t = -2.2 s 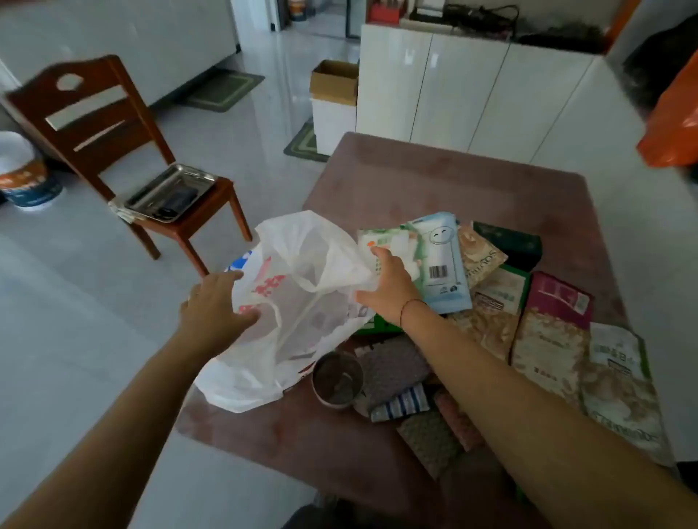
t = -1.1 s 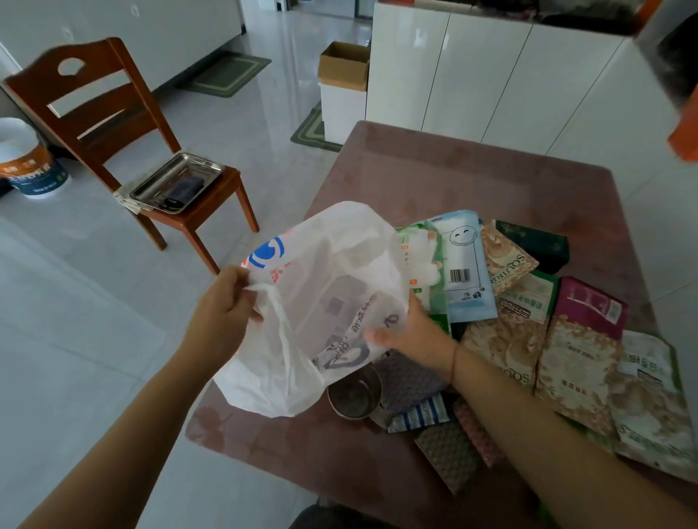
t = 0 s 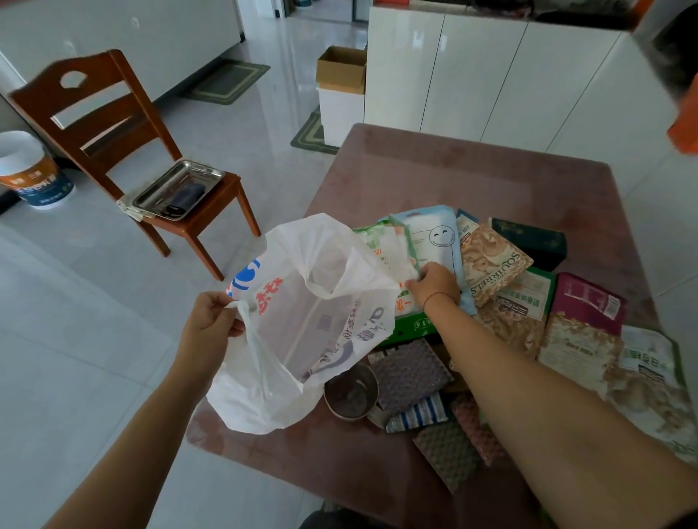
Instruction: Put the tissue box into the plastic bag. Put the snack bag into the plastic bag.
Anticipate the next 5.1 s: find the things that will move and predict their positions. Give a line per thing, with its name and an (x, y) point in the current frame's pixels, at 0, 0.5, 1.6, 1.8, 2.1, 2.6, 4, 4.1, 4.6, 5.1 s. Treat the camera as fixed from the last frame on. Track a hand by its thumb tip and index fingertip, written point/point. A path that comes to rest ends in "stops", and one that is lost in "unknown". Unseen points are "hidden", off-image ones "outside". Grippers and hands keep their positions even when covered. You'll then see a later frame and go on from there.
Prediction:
white plastic shopping bag: (303, 322) (299, 319) (297, 322) (308, 321) (311, 314) (313, 316) (299, 307) (305, 308) (294, 316) (305, 312)
green-white and blue disposable glove packs: (412, 267) (444, 226) (325, 296) (325, 296) (325, 296) (325, 296) (325, 296) (325, 296) hidden hidden
light blue glove packet: hidden (392, 243) (392, 243) (392, 243) (398, 228) (426, 205) (338, 317) stops
blue-topped snack bag: (491, 256) (491, 256) (491, 256) (491, 256) (491, 256) (491, 256) (474, 258) (474, 256) (373, 301) (300, 300)
left hand: (236, 304)/(237, 301) (232, 302)/(240, 292) (255, 330)/(260, 307) (265, 322)/(267, 303) (265, 314)/(267, 295) (263, 308)/(264, 291) (272, 297)/(273, 285) (264, 301)/(264, 288) (242, 305)/(239, 290) (251, 296)/(249, 279)
right hand: (408, 279)/(416, 279) (472, 212)/(484, 182) (362, 285)/(349, 281) (417, 261)/(422, 235) (397, 281)/(396, 236) (463, 209)/(458, 202) (460, 247)/(496, 249) (462, 245)/(492, 248) (382, 286)/(386, 294) (308, 312)/(302, 319)

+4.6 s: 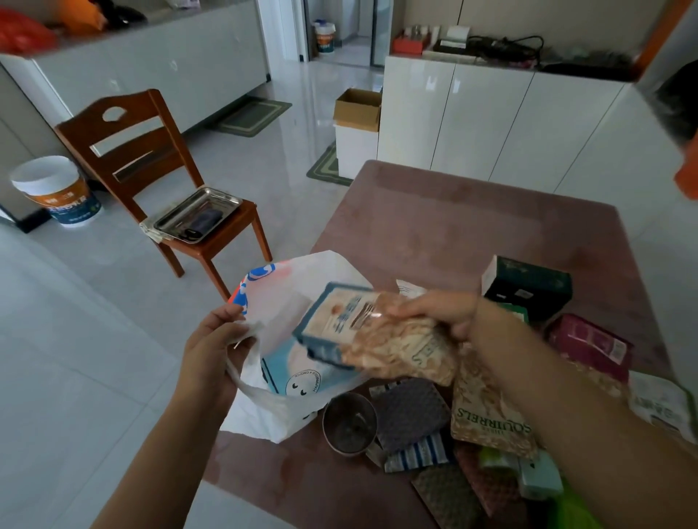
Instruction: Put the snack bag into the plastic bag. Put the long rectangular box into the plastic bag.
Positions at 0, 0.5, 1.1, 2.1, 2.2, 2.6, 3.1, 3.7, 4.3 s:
white plastic shopping bag: (297, 344) (307, 340) (310, 343) (300, 334) (301, 337) (302, 339) (298, 350) (314, 302) (328, 312)
blue-topped snack bag: (373, 333) (303, 329) stops
green-topped Squirrels snack bag: (491, 393) (491, 393) (503, 371) (331, 355) (313, 341) (296, 335) (310, 288) stops
left hand: (248, 331)/(246, 315) (257, 322)/(256, 306) (277, 318)/(276, 301) (261, 325)/(257, 311) (259, 329)/(252, 316) (208, 333)/(228, 295) (257, 325)/(257, 321) (220, 286)/(245, 277) (250, 287)/(265, 293)
right hand: (384, 319)/(388, 326) (311, 340)/(305, 347) (471, 333)/(503, 346) (311, 321)/(315, 327) (303, 315)/(307, 322) (298, 298)/(318, 305) (356, 277)/(357, 275) (393, 203)/(386, 211) (455, 337)/(504, 312)

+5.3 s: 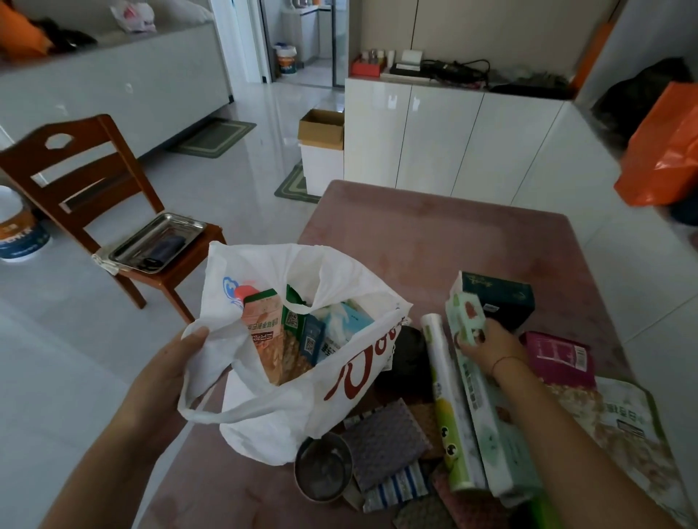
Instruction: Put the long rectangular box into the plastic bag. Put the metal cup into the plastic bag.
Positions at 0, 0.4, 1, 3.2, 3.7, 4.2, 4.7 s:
white plastic shopping bag: (294, 351) (290, 353) (287, 351) (338, 355) (324, 357) (309, 351) (298, 374)
long pale green box: (491, 398) (448, 367) (322, 320) (346, 332) stops
grey metallic cup: (323, 468) (323, 468) (323, 468) (323, 468) (280, 500) outside (343, 269)
left hand: (206, 323)/(224, 310) (216, 318)/(234, 308) (216, 330)/(248, 317) (301, 341)/(310, 316) (290, 313)/(305, 307) (270, 306)/(286, 301) (259, 322)/(277, 309)
right hand: (458, 340)/(473, 332) (364, 282)/(364, 305) (335, 276)/(370, 264) (452, 338)/(468, 322) outside outside/(286, 512) (338, 285)/(352, 295)

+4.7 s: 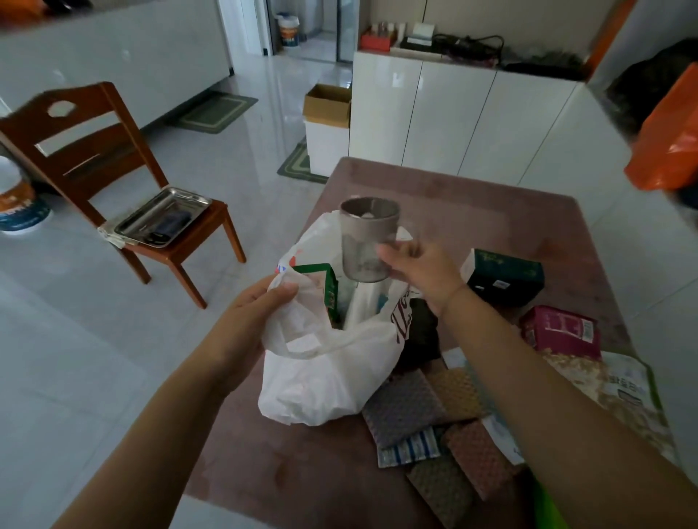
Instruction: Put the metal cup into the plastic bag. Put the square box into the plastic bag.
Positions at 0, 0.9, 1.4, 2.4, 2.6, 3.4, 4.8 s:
white plastic shopping bag: (333, 333) (355, 323) (342, 342) (336, 333) (337, 336) (344, 342) (345, 343)
magenta-topped snack bag: (565, 347) (563, 361) (413, 279) (357, 291) (359, 304) (380, 285) (380, 285)
grey and blue-striped scouring pads: (401, 414) (401, 414) (401, 414) (401, 414) (401, 414) (393, 430) (335, 312)
left hand: (297, 282)/(310, 273) (327, 268)/(338, 275) (308, 272)/(326, 283) (290, 281)/(303, 284) (299, 283)/(307, 286) (290, 279)/(295, 275) (312, 283)/(303, 274)
right hand: (369, 252)/(379, 263) (519, 356)/(590, 348) (396, 228)/(360, 265) (354, 318)/(360, 296) (350, 352)/(360, 318) (378, 401)/(418, 362) (338, 287)/(343, 288)

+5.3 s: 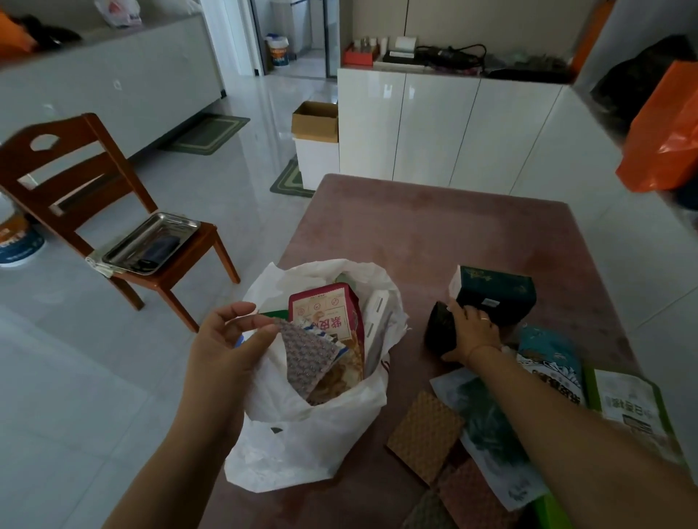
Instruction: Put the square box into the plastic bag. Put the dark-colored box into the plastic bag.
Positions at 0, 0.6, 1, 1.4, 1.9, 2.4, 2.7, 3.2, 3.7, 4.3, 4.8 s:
white plastic shopping bag: (314, 376) (302, 387) (293, 384) (289, 386) (301, 383) (308, 373) (323, 349) (310, 377) (302, 387) (313, 380) (324, 385)
black roll of garbage bags: (443, 329) (352, 284) (283, 340) (266, 354) (286, 356) stops
dark green tissue pack: (493, 294) (493, 294) (493, 294) (493, 294) (493, 294) (493, 294) (488, 289) (480, 276) (321, 337) (324, 351) (333, 349)
left hand: (273, 323)/(261, 307) (288, 309)/(245, 286) (257, 270)/(266, 252) (295, 274)/(287, 275) (322, 245)/(318, 238) (384, 286)/(401, 263) (367, 295)/(372, 257) (360, 288)/(367, 270) (344, 226)/(326, 245) (381, 262)/(378, 253) (387, 262)/(385, 269)
right hand: (441, 358)/(454, 300) (341, 269)/(375, 265) (266, 324)/(300, 309) (251, 339)/(281, 321) (295, 317)/(300, 320) (441, 298)/(459, 263) (480, 311)/(500, 257) (463, 292)/(490, 263) (324, 319)/(341, 308) (328, 320)/(372, 289) (331, 323)/(373, 295)

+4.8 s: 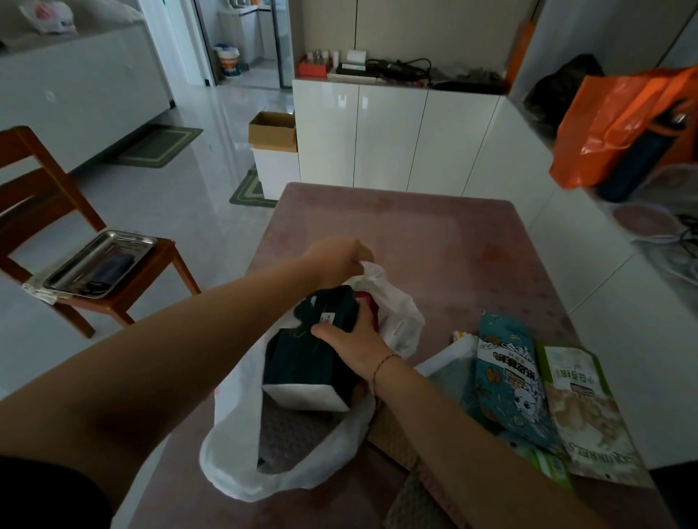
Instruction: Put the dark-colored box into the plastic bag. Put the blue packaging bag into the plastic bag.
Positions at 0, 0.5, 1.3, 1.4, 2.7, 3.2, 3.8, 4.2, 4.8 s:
white plastic shopping bag: (305, 387) (328, 385) (324, 370) (326, 368) (304, 363) (299, 359) (365, 338) (382, 353) (365, 299)
dark green tissue pack: (312, 351) (332, 336) (333, 332) (333, 332) hidden hidden hidden hidden hidden
teal blue packaging bag: (510, 380) (510, 380) (508, 369) (507, 356) (330, 325) (301, 340) stops
left hand: (358, 263)/(357, 271) (413, 269)/(401, 279) (390, 229)/(396, 238) (396, 223)/(398, 238) (387, 235)/(379, 237) (369, 210)/(363, 216) (323, 166)/(322, 178) (311, 178)/(310, 186) (266, 158)/(280, 164)
right hand: (309, 325)/(347, 296) (340, 291)/(373, 279) (478, 358)/(518, 369) (467, 359)/(528, 356) (342, 306)/(350, 302) (359, 298)/(373, 296) (449, 295)/(438, 311) (454, 375)/(452, 381) (459, 210)/(443, 234)

